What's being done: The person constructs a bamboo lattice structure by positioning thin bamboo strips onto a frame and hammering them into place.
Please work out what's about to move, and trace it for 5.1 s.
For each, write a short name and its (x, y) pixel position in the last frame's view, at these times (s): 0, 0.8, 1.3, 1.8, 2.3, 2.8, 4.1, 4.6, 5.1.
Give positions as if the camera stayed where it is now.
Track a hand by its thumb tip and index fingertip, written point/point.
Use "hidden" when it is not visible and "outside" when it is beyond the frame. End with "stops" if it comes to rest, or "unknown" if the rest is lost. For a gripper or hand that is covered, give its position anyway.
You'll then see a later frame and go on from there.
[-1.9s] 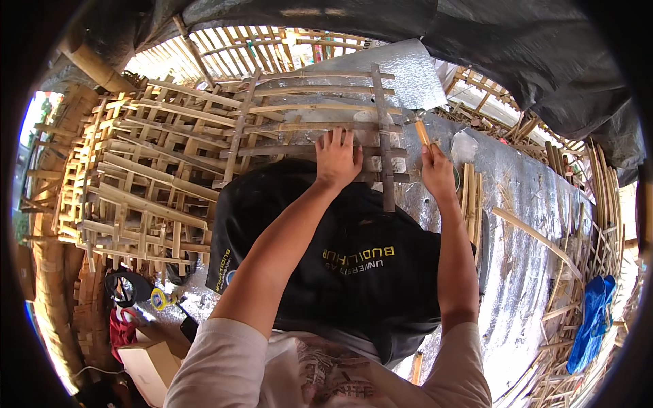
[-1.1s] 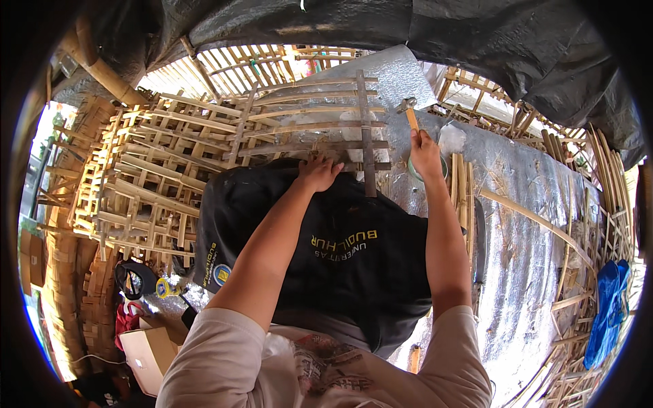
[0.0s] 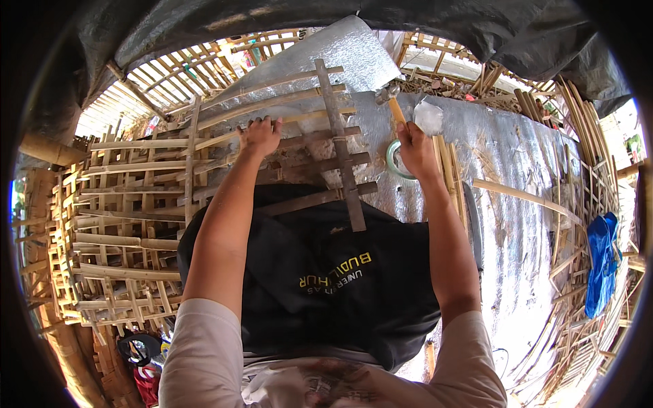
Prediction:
wooden-handled hammer: (398, 114) (379, 122) (381, 117) (390, 114) (372, 118) (345, 121) (339, 120) (337, 111) (348, 119)
bamboo lattice frame: (267, 141) (257, 139) (249, 147) (258, 151) (261, 166) (261, 169) stops
left hand: (279, 120)/(268, 121) (276, 109)/(266, 110) (251, 130)/(246, 133) (274, 125)/(263, 116) (292, 132)/(283, 126) stops
right hand: (400, 125)/(404, 133) (382, 132)/(385, 139) (384, 128)/(389, 136) (391, 123)/(396, 131) (375, 132)/(381, 138) (350, 130)/(362, 129) (346, 130)/(357, 124) (346, 126)/(358, 122) (350, 128)/(359, 129)

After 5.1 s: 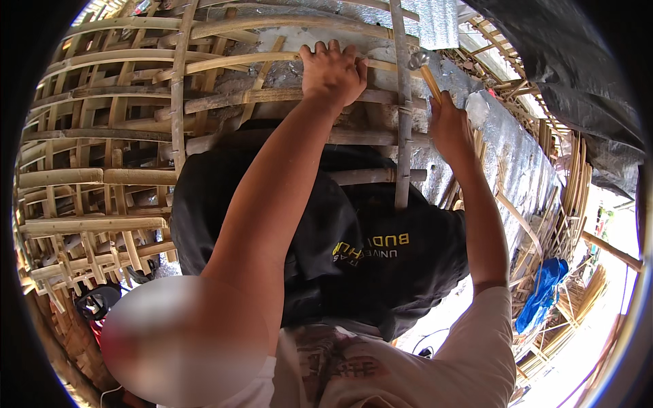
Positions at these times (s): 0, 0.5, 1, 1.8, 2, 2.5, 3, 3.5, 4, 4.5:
wooden-handled hammer: (433, 86) (444, 84) (450, 84) (439, 93) (469, 95) (444, 122) (439, 118) (481, 168) (462, 190) (467, 203)
bamboo lattice frame: (290, 95) (291, 95) (288, 93) (292, 94) (288, 94) (292, 94) (291, 95) (291, 86) (307, 86) (300, 66)
left hand: (361, 60)/(345, 52) (360, 60)/(342, 55) (357, 60)/(340, 55) (360, 61)/(342, 54) (356, 60)/(338, 53) (359, 60)/(339, 53) (358, 61)/(337, 57) (351, 59)/(330, 50) (313, 128)/(303, 101) (345, 153)/(338, 120)
right hand: (432, 97)/(438, 101) (441, 102)/(446, 110) (448, 97)/(446, 103) (448, 98)/(446, 111) (467, 98)/(455, 113) (445, 137)/(447, 142) (442, 133)/(444, 136) (488, 168)/(468, 177) (480, 174)/(470, 180) (487, 192)/(475, 200)

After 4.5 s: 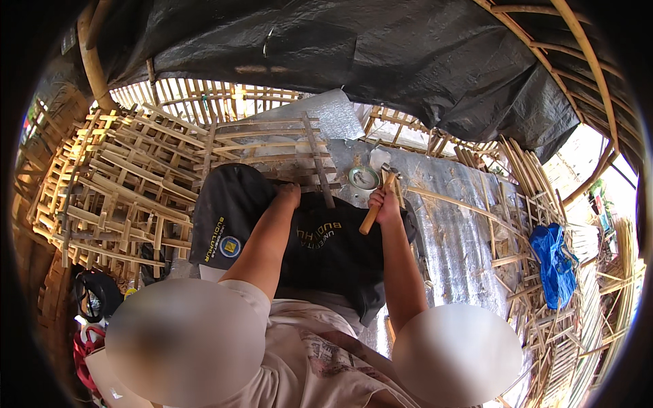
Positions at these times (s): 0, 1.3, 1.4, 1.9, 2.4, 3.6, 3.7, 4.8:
wooden-handled hammer: (381, 194) (387, 200) (386, 201) (385, 202) (392, 205) (323, 136) (326, 139) (342, 137)
bamboo lattice frame: (267, 157) (267, 162) (268, 164) (269, 167) (269, 170) (269, 176) (269, 176) hidden
left hand: (300, 203)/(294, 188) (302, 152)/(292, 153) (302, 159)/(294, 156) (303, 164)/(297, 161) (306, 170)/(298, 166) (310, 150)/(301, 137) unknown
right hand: (389, 180)/(382, 188) (394, 189)/(386, 193) (393, 190)/(384, 195) (391, 190)/(383, 195) (397, 196)/(389, 199) (326, 141)/(333, 140) (327, 144)/(334, 143) (338, 147)/(343, 149)

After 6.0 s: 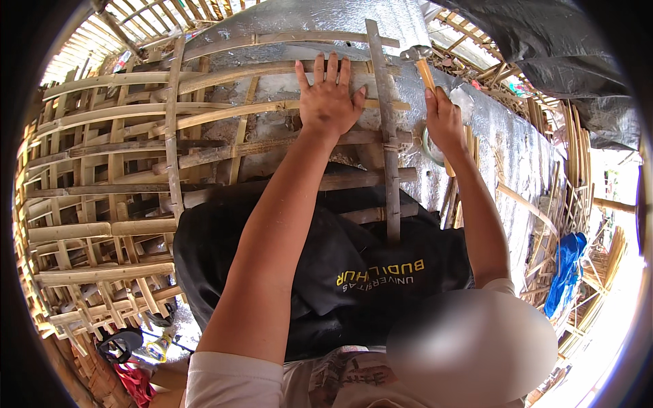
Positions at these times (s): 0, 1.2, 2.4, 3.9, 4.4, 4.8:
wooden-handled hammer: (428, 81) (449, 184) (424, 169) (425, 166) (425, 169) (429, 169)
bamboo lattice frame: hidden (284, 135) (285, 116) (285, 130) (286, 119) (291, 119)
right hand: (427, 91)/(429, 98) (463, 164)/(456, 174) (403, 165)/(418, 152) (403, 164)/(406, 159) (407, 163)/(410, 160) (407, 167)/(407, 165)

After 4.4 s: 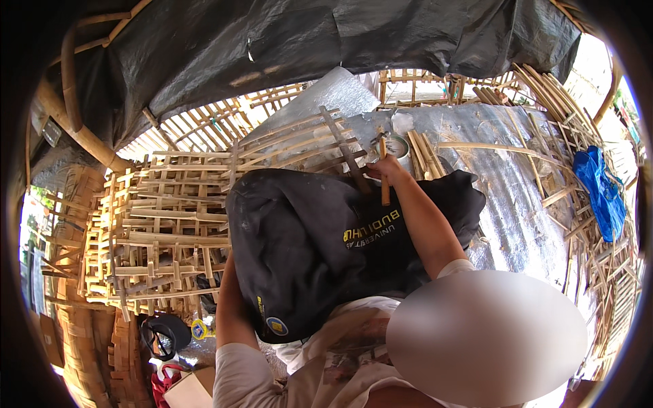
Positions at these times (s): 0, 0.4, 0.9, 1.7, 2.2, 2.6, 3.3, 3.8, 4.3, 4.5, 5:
wooden-handled hammer: (384, 163) (386, 162) (383, 165) (387, 189) (381, 168) (382, 160) (335, 104) (322, 89) (327, 78) (342, 96) (426, 154)
bamboo lattice frame: (291, 155) (293, 155) (291, 154) (294, 162) (291, 164) (291, 164) (297, 170) (294, 174) (296, 174) (296, 174) (295, 166)
left hand: (245, 214)/(246, 219) (248, 216)/(249, 222) (246, 219)/(247, 224) (245, 217)/(246, 221) (237, 182)/(240, 184) (314, 129)/(305, 118) (328, 125)/(316, 118) (325, 125)/(314, 118) (325, 127)/(314, 119) (326, 127)/(315, 119) (299, 132)/(289, 133)
right hand: (369, 164)/(372, 163) (370, 166)/(373, 167) (368, 173)/(370, 172) (372, 186)/(381, 190) (374, 157)/(376, 164) (375, 152)/(380, 162) (340, 107)/(345, 105) (330, 95)/(337, 93) (331, 84)/(339, 85) (346, 100)/(350, 107) (427, 141)/(426, 143)

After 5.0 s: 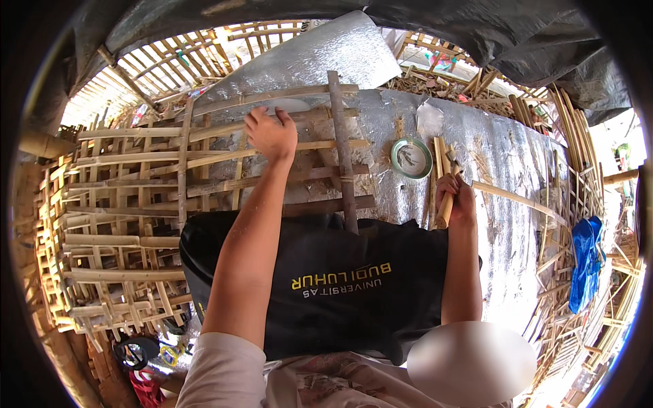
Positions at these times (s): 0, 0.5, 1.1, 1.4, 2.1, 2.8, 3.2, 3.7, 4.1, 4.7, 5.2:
wooden-handled hammer: (449, 191) (442, 193) (439, 179) (431, 177) (438, 183) (432, 181) (404, 177) (392, 174) (390, 175) (393, 170) (395, 159)
bamboo lattice frame: (265, 163) (270, 158) (255, 141) (275, 116) (314, 30) (267, 112) (271, 125) (273, 122) (275, 127) (267, 129) (270, 135)
left hand: (279, 111)/(263, 109) (237, 134)/(239, 139) (238, 120)/(240, 116) (263, 72)/(268, 67) outside (269, 81)/(270, 86) (283, 95)/(282, 101) (281, 94)/(282, 100) (288, 96)/(269, 88) (342, 121)/(332, 96) (352, 120)/(348, 98)
right hand: (455, 171)/(455, 180) (443, 166)/(446, 178) (447, 156)/(447, 169) (443, 156)/(444, 167) (456, 168)/(452, 175) (439, 157)/(433, 164) (390, 161)/(400, 170) (371, 158)/(384, 164) (369, 158)/(383, 164) (371, 158)/(385, 163) (381, 157)/(394, 158)

